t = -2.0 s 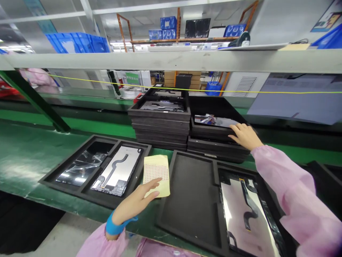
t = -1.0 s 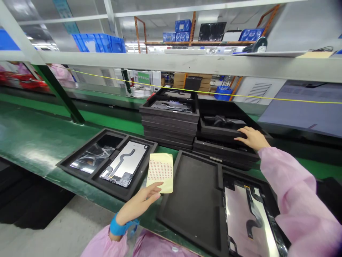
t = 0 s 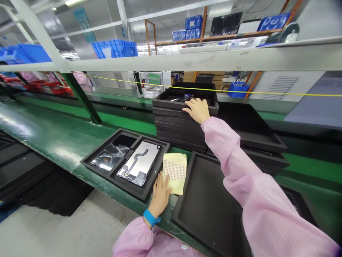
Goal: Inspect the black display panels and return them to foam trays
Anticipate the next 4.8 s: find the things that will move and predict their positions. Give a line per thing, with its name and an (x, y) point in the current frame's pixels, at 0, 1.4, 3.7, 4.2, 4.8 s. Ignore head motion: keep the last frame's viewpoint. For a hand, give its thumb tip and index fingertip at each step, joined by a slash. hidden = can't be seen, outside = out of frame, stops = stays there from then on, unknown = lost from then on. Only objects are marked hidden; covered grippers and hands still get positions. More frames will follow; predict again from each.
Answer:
display panel: (183, 99) (190, 100) stops
display panel: hidden (301, 234) (236, 227) (234, 204) (242, 200)
left hand: (168, 187)/(168, 175) (249, 197)/(271, 218) (201, 213)/(187, 176) (196, 168)/(193, 152) (198, 164)/(200, 148)
right hand: (183, 106)/(184, 104) (307, 224)/(280, 207) outside (279, 171)/(292, 187) (283, 166)/(294, 180)

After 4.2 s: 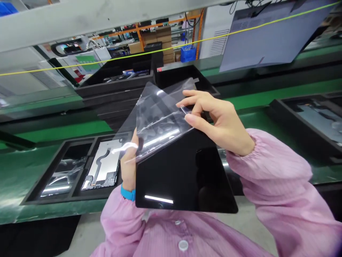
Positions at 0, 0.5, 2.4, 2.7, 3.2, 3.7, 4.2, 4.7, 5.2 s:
black foam tray: (81, 167) (81, 167) (86, 166) (80, 168) (69, 131) (78, 120) (51, 127) stops
display panel: (65, 170) (65, 170) (65, 170) (54, 167) (56, 130) (71, 118) (38, 127) stops
display panel: (103, 164) (103, 164) (102, 162) (95, 167) (82, 130) (91, 118) (60, 124) stops
black foam tray: (190, 152) (190, 152) (190, 152) (195, 155) (200, 158) (199, 161) (202, 166) (202, 166) (190, 182)
display panel: (182, 157) (187, 151) (211, 151) (211, 151) (211, 151) (224, 155) (234, 168) (238, 176) (174, 152)
left hand: (143, 144)/(139, 131) (140, 140)/(139, 123) (123, 178)/(116, 177) (105, 195)/(103, 196) (88, 143)/(85, 145) (99, 121)/(98, 120) (184, 205)/(187, 176) (187, 211)/(190, 180) (171, 161)/(155, 143)
right hand: (187, 116)/(198, 125) (191, 110)/(200, 118) unknown

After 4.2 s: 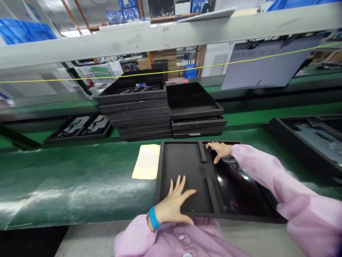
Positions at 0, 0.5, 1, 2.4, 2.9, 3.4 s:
black foam tray: (207, 178) (208, 178) (201, 192) (201, 192) (201, 192) hidden
display panel: (240, 182) (249, 187) (191, 160) (192, 179) (180, 188) (182, 176)
left hand: (190, 220)/(193, 189) (192, 227)/(195, 193) (183, 170)/(165, 152) (170, 190)/(160, 157) unknown
right hand: (207, 155)/(207, 151) (231, 158)/(230, 151) (227, 157)/(221, 144) unknown

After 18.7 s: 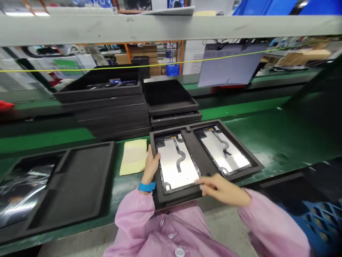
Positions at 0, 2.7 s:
black foam tray: (200, 157) (192, 145)
display panel: (177, 162) (154, 178)
display panel: (222, 149) (208, 142)
right hand: (197, 183)/(189, 183) (180, 236)/(165, 223)

